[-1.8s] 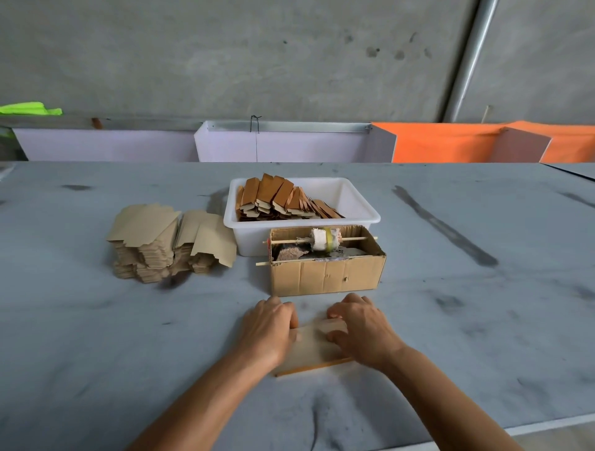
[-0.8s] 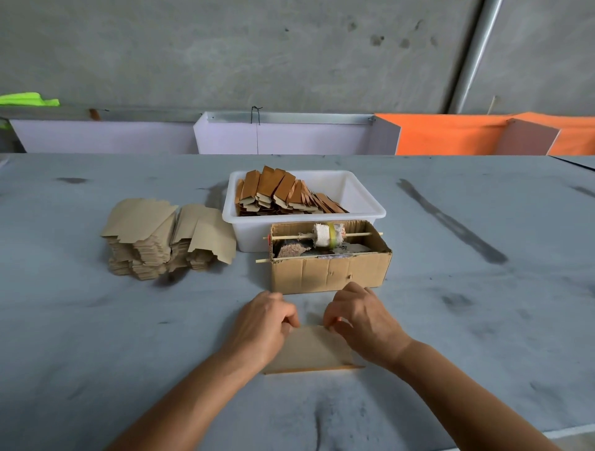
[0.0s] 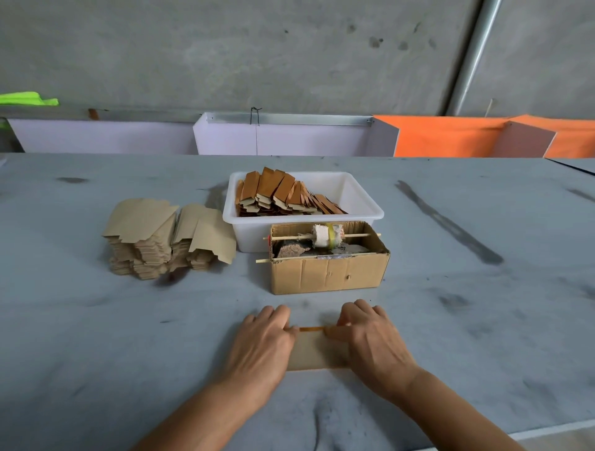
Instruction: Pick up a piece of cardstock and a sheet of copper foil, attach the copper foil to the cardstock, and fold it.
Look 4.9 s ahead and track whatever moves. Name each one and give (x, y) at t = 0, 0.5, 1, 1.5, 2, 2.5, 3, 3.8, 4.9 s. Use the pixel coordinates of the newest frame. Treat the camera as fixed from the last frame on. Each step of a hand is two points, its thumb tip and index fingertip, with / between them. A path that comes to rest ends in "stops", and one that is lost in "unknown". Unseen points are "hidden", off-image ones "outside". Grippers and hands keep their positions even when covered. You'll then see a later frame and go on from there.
copper foil cardstock blank: (312, 349) (314, 349) (312, 327) (311, 308) (318, 305) (315, 304) (309, 289) (309, 285) (325, 293)
left hand: (290, 326)/(301, 327) (266, 352)/(293, 331) (283, 327)/(284, 320) (288, 310)/(288, 303) (294, 305)/(292, 306) (298, 307)/(295, 307) (291, 290)/(287, 296) (287, 290)/(283, 289) (304, 308)/(309, 301)
right hand: (353, 360)/(334, 351) (338, 380)/(332, 329) (343, 314)/(342, 312) (342, 303)/(337, 307) (348, 305)/(342, 312) (344, 308)/(338, 312) (329, 305)/(329, 311) (333, 297)/(346, 284) (332, 302)/(336, 303)

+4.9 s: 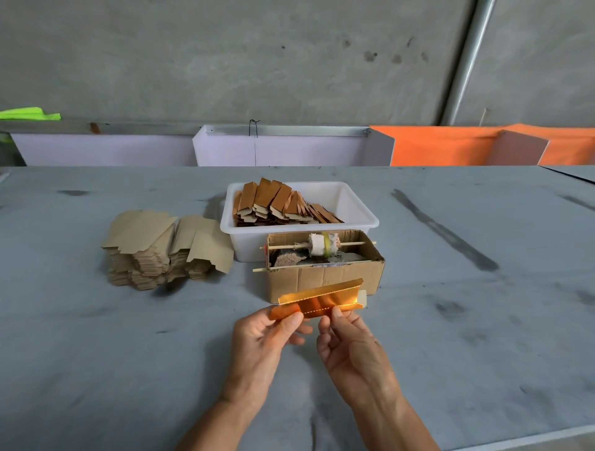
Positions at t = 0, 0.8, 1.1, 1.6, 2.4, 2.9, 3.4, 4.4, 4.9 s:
copper foil cardstock blank: (321, 300) (314, 320) (307, 318) (313, 318) (313, 301) (306, 287) (296, 284) stops
left hand: (300, 316)/(304, 309) (313, 332)/(318, 329) (308, 329)/(306, 323) (317, 320)/(315, 322) (310, 314)/(305, 310) (302, 293)/(302, 293) (293, 292)/(293, 293) (295, 289)/(295, 292) (298, 290)/(299, 291)
right hand: (327, 310)/(331, 311) (323, 322)/(312, 314) (317, 326)/(308, 317) (316, 318)/(314, 322) (326, 313)/(328, 312) (325, 298)/(324, 298) (357, 246)/(351, 246) (332, 256)/(340, 249) (327, 257)/(339, 244)

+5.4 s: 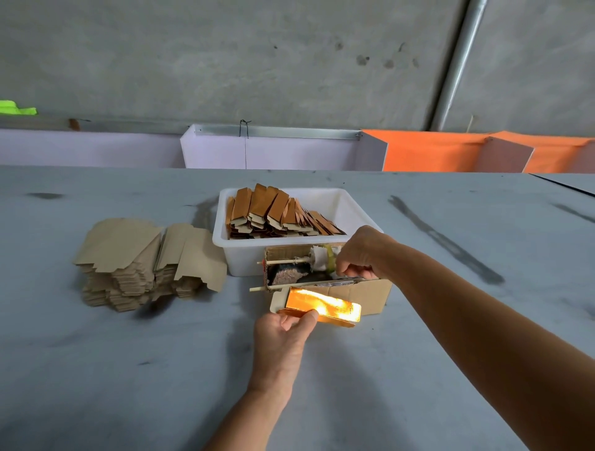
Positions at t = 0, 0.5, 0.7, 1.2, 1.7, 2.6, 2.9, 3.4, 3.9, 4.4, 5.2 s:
copper foil cardstock blank: (317, 306) (322, 306) (322, 306) (321, 306) (320, 306) (311, 309) (309, 309) (308, 308) (307, 308) (306, 309) (319, 318)
left hand: (318, 311)/(320, 311) (324, 310)/(322, 310) (323, 310)/(323, 314) (321, 311)/(321, 318) (322, 309)/(319, 314) (311, 314)/(311, 316) (309, 313)/(309, 317) (308, 315)/(307, 317) (307, 315)/(307, 316) (304, 314)/(305, 305) (319, 324)/(327, 317)
right hand: (341, 274)/(343, 261) (342, 276)/(347, 262) (335, 273)/(343, 259) (341, 287)/(356, 271) (342, 295)/(360, 280) (341, 302)/(356, 297) (341, 304)/(355, 299) (340, 301)/(353, 301) (347, 298)/(357, 293) (362, 311)/(378, 310) (328, 344)/(331, 332)

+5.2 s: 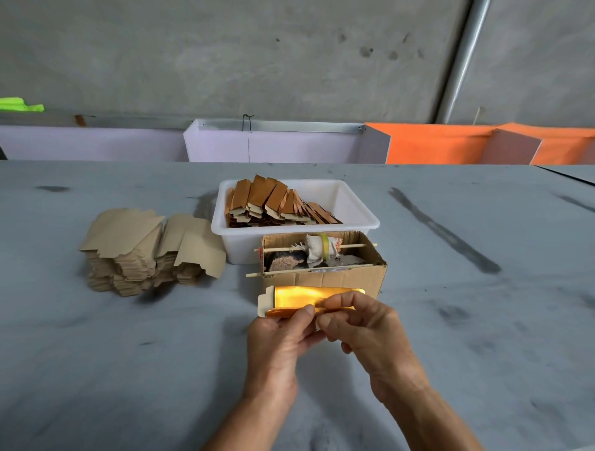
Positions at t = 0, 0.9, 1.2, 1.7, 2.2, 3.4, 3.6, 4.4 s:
copper foil cardstock blank: (310, 300) (308, 303) (308, 307) (308, 320) (306, 309) (323, 312) (321, 320) (328, 313)
left hand: (311, 306)/(318, 300) (309, 310)/(314, 303) (312, 313)/(313, 309) (317, 319)/(306, 317) (308, 303)/(297, 310) (323, 305)/(310, 308) (323, 315)/(306, 314) (329, 323)/(326, 322)
right hand: (317, 324)/(320, 312) (317, 328)/(314, 310) (317, 333)/(312, 313) (315, 342)/(317, 319) (314, 332)/(345, 289) (323, 327)/(338, 312) (324, 341)/(328, 329) (332, 313)/(336, 313)

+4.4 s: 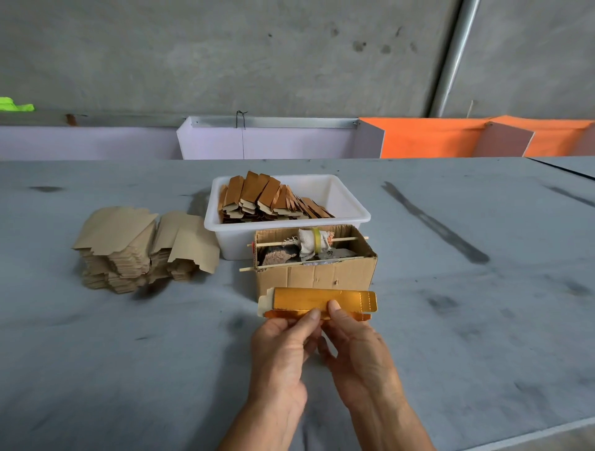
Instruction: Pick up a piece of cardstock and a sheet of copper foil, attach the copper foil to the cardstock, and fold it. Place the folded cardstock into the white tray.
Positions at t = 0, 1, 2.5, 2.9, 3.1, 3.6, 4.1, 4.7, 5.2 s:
copper foil cardstock blank: (318, 303) (299, 286) (307, 207) stops
copper foil cardstock blank: (194, 243) (194, 243) (194, 243) (194, 243) (194, 243) (189, 236) (213, 233) (285, 290) (304, 355)
left hand: (320, 313)/(317, 312) (280, 292)/(272, 290) (261, 216)/(262, 207) (238, 252)/(243, 237) (217, 277)/(223, 259) (197, 304)/(205, 293) (171, 262)/(158, 258) (239, 282)/(235, 276) (278, 391)/(268, 394)
right hand: (322, 304)/(326, 304) (312, 285)/(312, 293) (318, 207)/(313, 207) (253, 205)/(254, 217) (203, 226)/(202, 224) (179, 263)/(184, 251) (233, 218)/(231, 237) (312, 281)/(307, 279) (335, 383)/(334, 385)

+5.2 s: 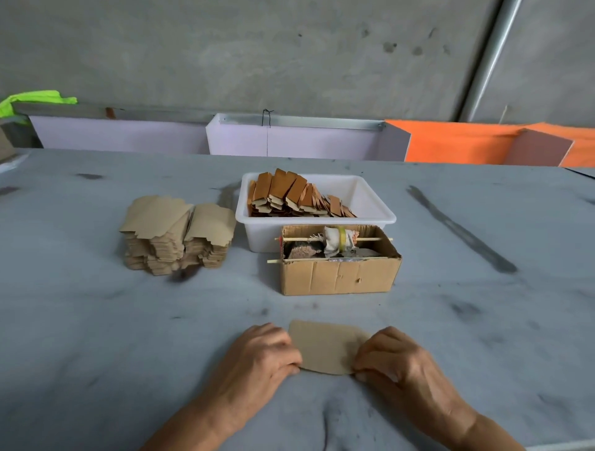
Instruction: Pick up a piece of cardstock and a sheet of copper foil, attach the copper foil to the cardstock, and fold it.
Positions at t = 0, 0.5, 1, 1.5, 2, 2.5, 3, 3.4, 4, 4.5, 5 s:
copper foil cardstock blank: (326, 347) (327, 346) (326, 348) (332, 345) (332, 347) (321, 344) (319, 347) (320, 348) (321, 346) (324, 345) (320, 316)
left hand: (301, 377)/(292, 378) (300, 349)/(292, 359) (297, 351)/(287, 355) (320, 388)/(314, 401) (295, 325)/(302, 321) (312, 326)/(307, 317) (304, 326)/(310, 317) (296, 318)/(303, 324) (313, 320)/(314, 315) (307, 388)/(292, 374) (297, 330)/(294, 306)
right hand: (356, 376)/(355, 376) (359, 364)/(359, 367) (356, 363)/(351, 368) (349, 387)/(343, 398) (376, 379)/(352, 378) (342, 319)/(336, 302) (332, 315)/(328, 312) (344, 324)/(339, 329) (351, 347)/(335, 340) (339, 367)/(340, 328) (348, 323)/(352, 313)

